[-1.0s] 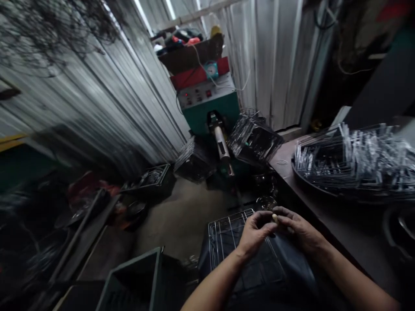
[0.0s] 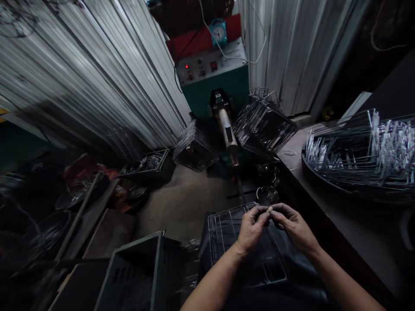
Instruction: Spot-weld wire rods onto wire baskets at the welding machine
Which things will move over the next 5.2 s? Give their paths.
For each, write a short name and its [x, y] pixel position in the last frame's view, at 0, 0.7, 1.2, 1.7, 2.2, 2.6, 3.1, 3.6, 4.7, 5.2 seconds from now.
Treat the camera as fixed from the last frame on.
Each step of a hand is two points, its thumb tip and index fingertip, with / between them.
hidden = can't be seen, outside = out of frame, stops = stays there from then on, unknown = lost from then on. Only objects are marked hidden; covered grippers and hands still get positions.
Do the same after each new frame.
peanut: [269, 210] [271, 215] [269, 221] [269, 218] [263, 213] [268, 221] [256, 214] [267, 211] stops
left hand: [270, 212]/[272, 212] [273, 220]/[271, 210] [274, 227]/[268, 220] [273, 225]/[267, 217] [265, 214]/[262, 208] [269, 217]/[269, 211] [250, 202]/[259, 212] [271, 216]/[267, 211] [268, 214]/[267, 212] [267, 212]/[265, 214]
right hand: [271, 212]/[269, 212] [271, 214]/[270, 217] [271, 220]/[270, 225] [272, 220]/[269, 221] [289, 211]/[284, 214] unknown

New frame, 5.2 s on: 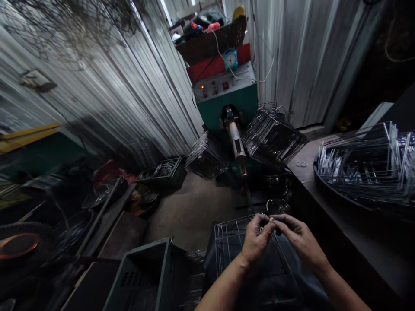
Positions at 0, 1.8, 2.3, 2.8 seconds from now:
peanut: [272, 220] [288, 206] hidden hidden
left hand: [274, 222]/[272, 225] [269, 219]/[279, 231] unknown
right hand: [274, 221]/[268, 217] [292, 207]/[288, 201] unknown

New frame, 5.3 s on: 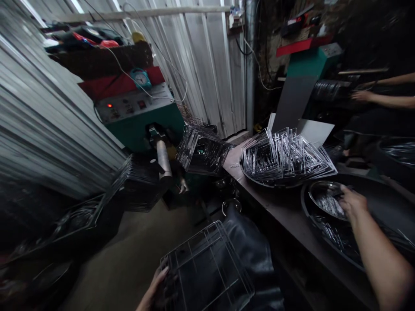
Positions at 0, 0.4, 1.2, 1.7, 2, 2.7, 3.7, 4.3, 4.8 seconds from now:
wire basket: [206, 270] [206, 295] [111, 281] [145, 238] [147, 233] [151, 232] [155, 222] [158, 216] [159, 212]
bunch of short wire rods: hidden [255, 234] [255, 219] [190, 219] [197, 214] [189, 222] [184, 209] [186, 199] [204, 212]
left hand: [168, 268]/[167, 261] [161, 278]/[164, 261] [140, 290]/[98, 263] [181, 236]/[173, 206] [178, 236]/[174, 206] [180, 235]/[176, 206] [177, 221]/[174, 196] [178, 211]/[174, 190] [177, 203]/[173, 184]

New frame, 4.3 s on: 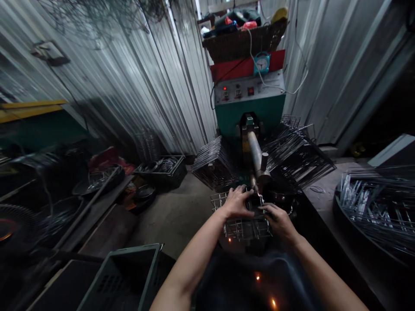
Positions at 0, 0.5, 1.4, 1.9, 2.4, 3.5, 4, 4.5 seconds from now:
wire basket: [241, 216] [241, 211] [245, 208] [243, 209] [258, 239] [273, 236] [281, 240] [271, 230]
bunch of short wire rods: [267, 211] [282, 238] [313, 293] [329, 302] outside outside [293, 245] [275, 237]
left hand: [254, 219]/[254, 193] [253, 208]/[252, 186] [235, 211]/[228, 187] [233, 211]/[226, 195] [239, 247]/[241, 223] [264, 251]/[257, 222] [275, 262]/[271, 225] [263, 247]/[256, 213]

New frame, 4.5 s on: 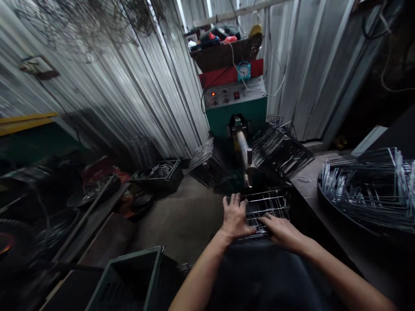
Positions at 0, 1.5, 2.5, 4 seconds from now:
wire basket: [261, 213] [252, 198] [250, 193] [239, 217]
bunch of short wire rods: [265, 219] [255, 193] [302, 234] [272, 222]
left hand: [255, 229]/[247, 201] [248, 199]/[241, 182] [237, 201]/[221, 179] [245, 232]/[237, 199]
right hand: [273, 233]/[257, 220] [258, 197]/[250, 193] [295, 232]/[294, 230] [272, 233]/[271, 226]

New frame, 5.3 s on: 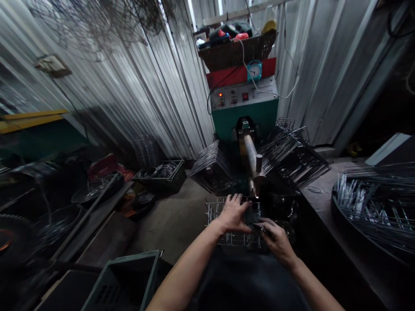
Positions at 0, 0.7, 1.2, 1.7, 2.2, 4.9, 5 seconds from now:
wire basket: [235, 222] [236, 213] [239, 214] [240, 209] [239, 209] [259, 231] [271, 228]
bunch of short wire rods: [261, 226] [261, 209] [277, 219] [298, 266] [309, 264] outside outside
left hand: [250, 232]/[252, 203] [251, 215]/[251, 191] [255, 215]/[251, 189] [254, 207]/[250, 184] [254, 205]/[248, 185] [246, 238]/[245, 212] [254, 241]/[253, 213]
right hand: [260, 229]/[253, 226] [257, 209]/[254, 209] [272, 217]/[271, 212] [297, 266]/[293, 261] [303, 264]/[303, 256] outside unknown

